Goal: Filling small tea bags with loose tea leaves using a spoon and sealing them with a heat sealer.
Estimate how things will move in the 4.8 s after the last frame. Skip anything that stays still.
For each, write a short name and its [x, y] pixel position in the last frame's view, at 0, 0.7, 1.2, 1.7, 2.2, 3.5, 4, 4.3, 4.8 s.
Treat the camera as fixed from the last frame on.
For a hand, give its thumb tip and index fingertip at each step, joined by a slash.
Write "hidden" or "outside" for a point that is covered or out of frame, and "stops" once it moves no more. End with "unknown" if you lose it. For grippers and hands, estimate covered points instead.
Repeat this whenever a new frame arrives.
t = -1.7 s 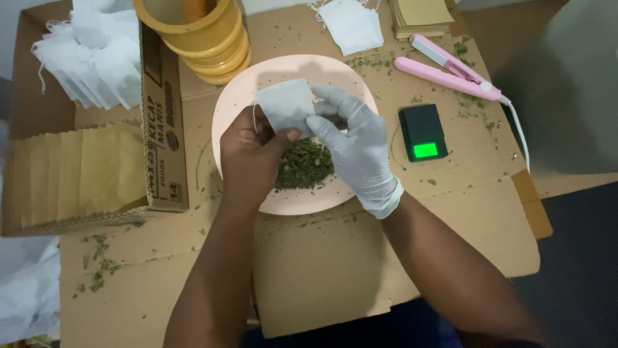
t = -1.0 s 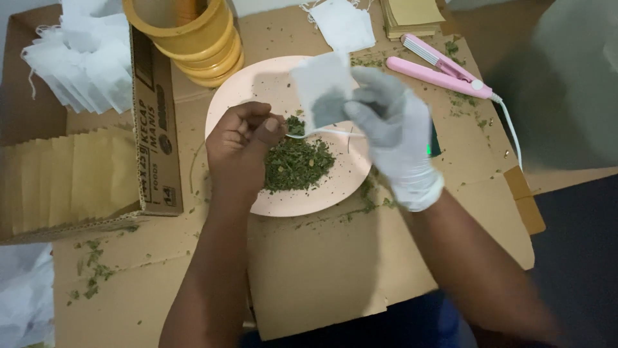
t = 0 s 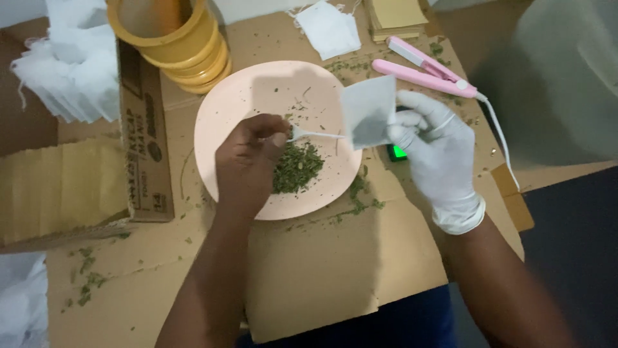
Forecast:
white tea bag with leaves: [369, 113] [308, 142] [310, 138] [308, 140] [308, 133] [335, 124] [409, 105] [404, 110] [404, 115]
left hand: [280, 134]/[279, 119] [266, 129]/[270, 122] [258, 132]/[240, 109] [264, 133]/[257, 122] [279, 134]/[287, 134] [298, 147]/[275, 107] [281, 138]/[270, 109] [279, 136]/[269, 107] [264, 131]/[254, 105]
right hand: [390, 127]/[403, 91] [334, 150]/[342, 116] [333, 148]/[341, 116] [333, 148]/[341, 116] [337, 144]/[345, 111] [355, 138]/[364, 104] [426, 117]/[433, 85] [417, 121]/[432, 91] [445, 107]/[449, 86]

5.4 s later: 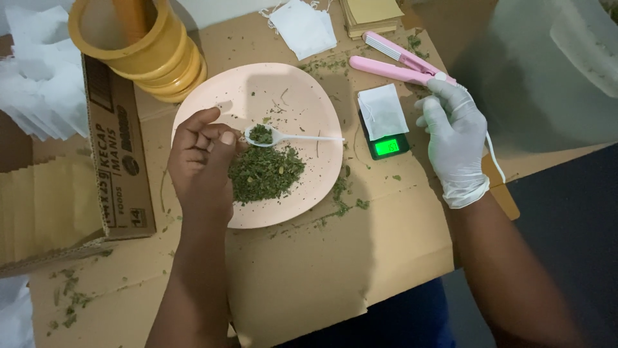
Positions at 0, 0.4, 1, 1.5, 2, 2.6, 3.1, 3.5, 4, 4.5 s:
white tea bag with leaves: [383, 111] [383, 111] [383, 111] [383, 111] [383, 111] [383, 111] [381, 112] [371, 110] [222, 126] [150, 125]
left hand: [227, 134]/[215, 112] [227, 135]/[216, 113] [228, 136]/[219, 114] [229, 136]/[219, 113] [229, 137]/[219, 115] [225, 135]/[218, 113] [224, 134]/[215, 113] [224, 135]/[209, 113] [225, 143]/[213, 103] [144, 121]/[145, 103]
right hand: [429, 101]/[428, 81] [429, 101]/[428, 82] [429, 99]/[427, 80] [429, 101]/[428, 81] [428, 101]/[427, 81] [427, 100]/[428, 79] [389, 88]/[391, 59] [396, 82]/[385, 57] [234, 98]/[232, 59] [286, 142]/[287, 126]

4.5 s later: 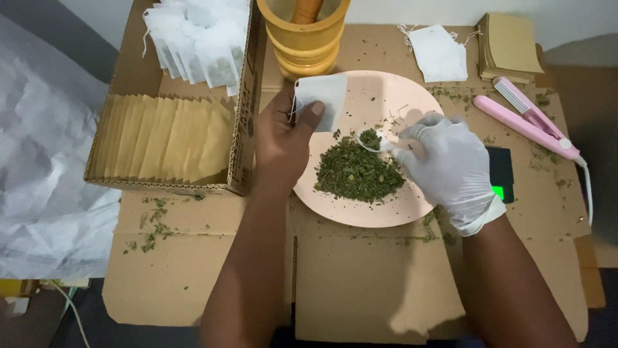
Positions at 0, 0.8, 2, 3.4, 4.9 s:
white tea bag with leaves: [321, 102] [335, 114] [369, 136] [373, 127] [373, 125]
white plastic spoon: [394, 147] [400, 151] [417, 121] [416, 125] [416, 126]
left hand: [319, 96]/[320, 80] [322, 107]/[329, 111] [348, 128]/[358, 108] [350, 129]/[353, 113] [349, 132]/[350, 108]
right hand: [398, 155]/[402, 141] [409, 156]/[410, 151] [428, 118]/[427, 113] [422, 131]/[428, 122] [427, 132]/[432, 119]

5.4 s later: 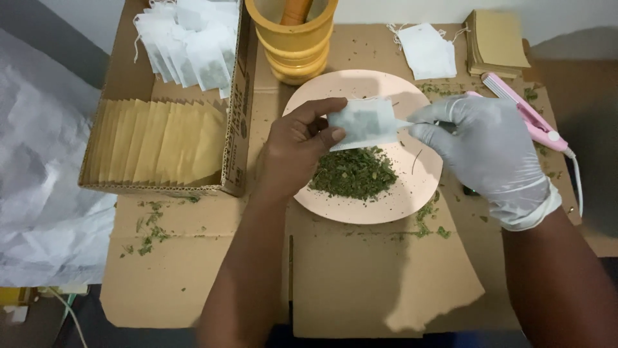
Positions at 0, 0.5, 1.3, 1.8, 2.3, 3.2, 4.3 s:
white tea bag with leaves: [362, 123] [357, 122] [333, 100] [311, 92] [321, 95] [364, 121] [369, 130]
white plastic spoon: [405, 124] [407, 122] [430, 115] [396, 144] [375, 144] hidden hidden
left hand: [342, 130]/[342, 105] [337, 129]/[337, 105] [321, 121]/[304, 81] [302, 102]/[302, 91] [306, 104]/[313, 99] [348, 121]/[336, 95] [349, 117]/[354, 107]
right hand: [413, 128]/[417, 114] [416, 125]/[418, 113] [439, 119]/[440, 107] [399, 149]/[396, 143] [379, 138]/[381, 120] [387, 114]/[391, 107] [397, 121]/[398, 113]

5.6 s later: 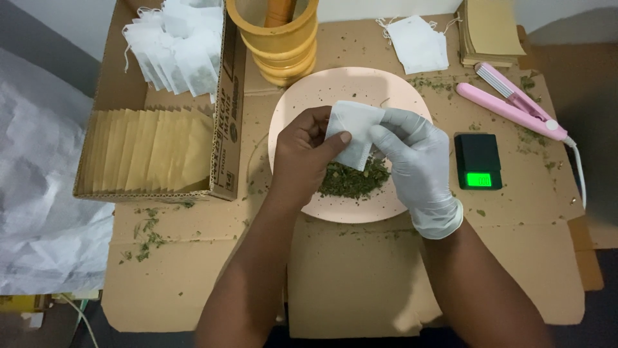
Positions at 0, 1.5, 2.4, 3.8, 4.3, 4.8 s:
white tea bag with leaves: [351, 133] [359, 132] [359, 143] [363, 133] [361, 134] [347, 121]
left hand: [348, 130]/[345, 114] [350, 134]/[348, 116] [355, 146]/[354, 130] [359, 139]/[355, 121] [348, 130]/[347, 116] [332, 121]/[329, 110]
right hand: [373, 126]/[378, 116] [368, 127]/[378, 107] [367, 133]/[381, 108] [383, 125]/[394, 100] [380, 126]/[393, 100] [377, 125]/[382, 103]

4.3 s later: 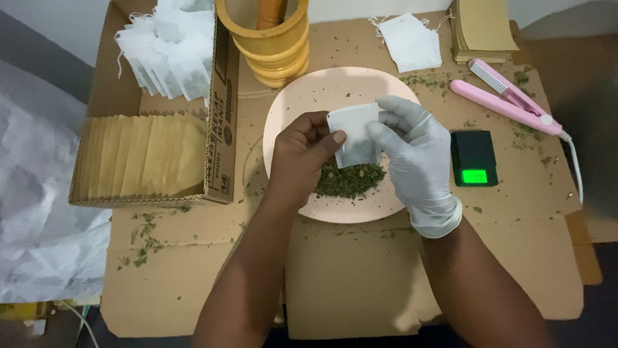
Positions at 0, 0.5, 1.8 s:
white tea bag with leaves: [354, 134] [340, 121] [347, 119]
left hand: [341, 130]/[340, 117] [324, 122]/[322, 111] [348, 137]/[340, 119]
right hand: [373, 126]/[385, 100] [369, 125]/[374, 102] [427, 101]/[436, 75]

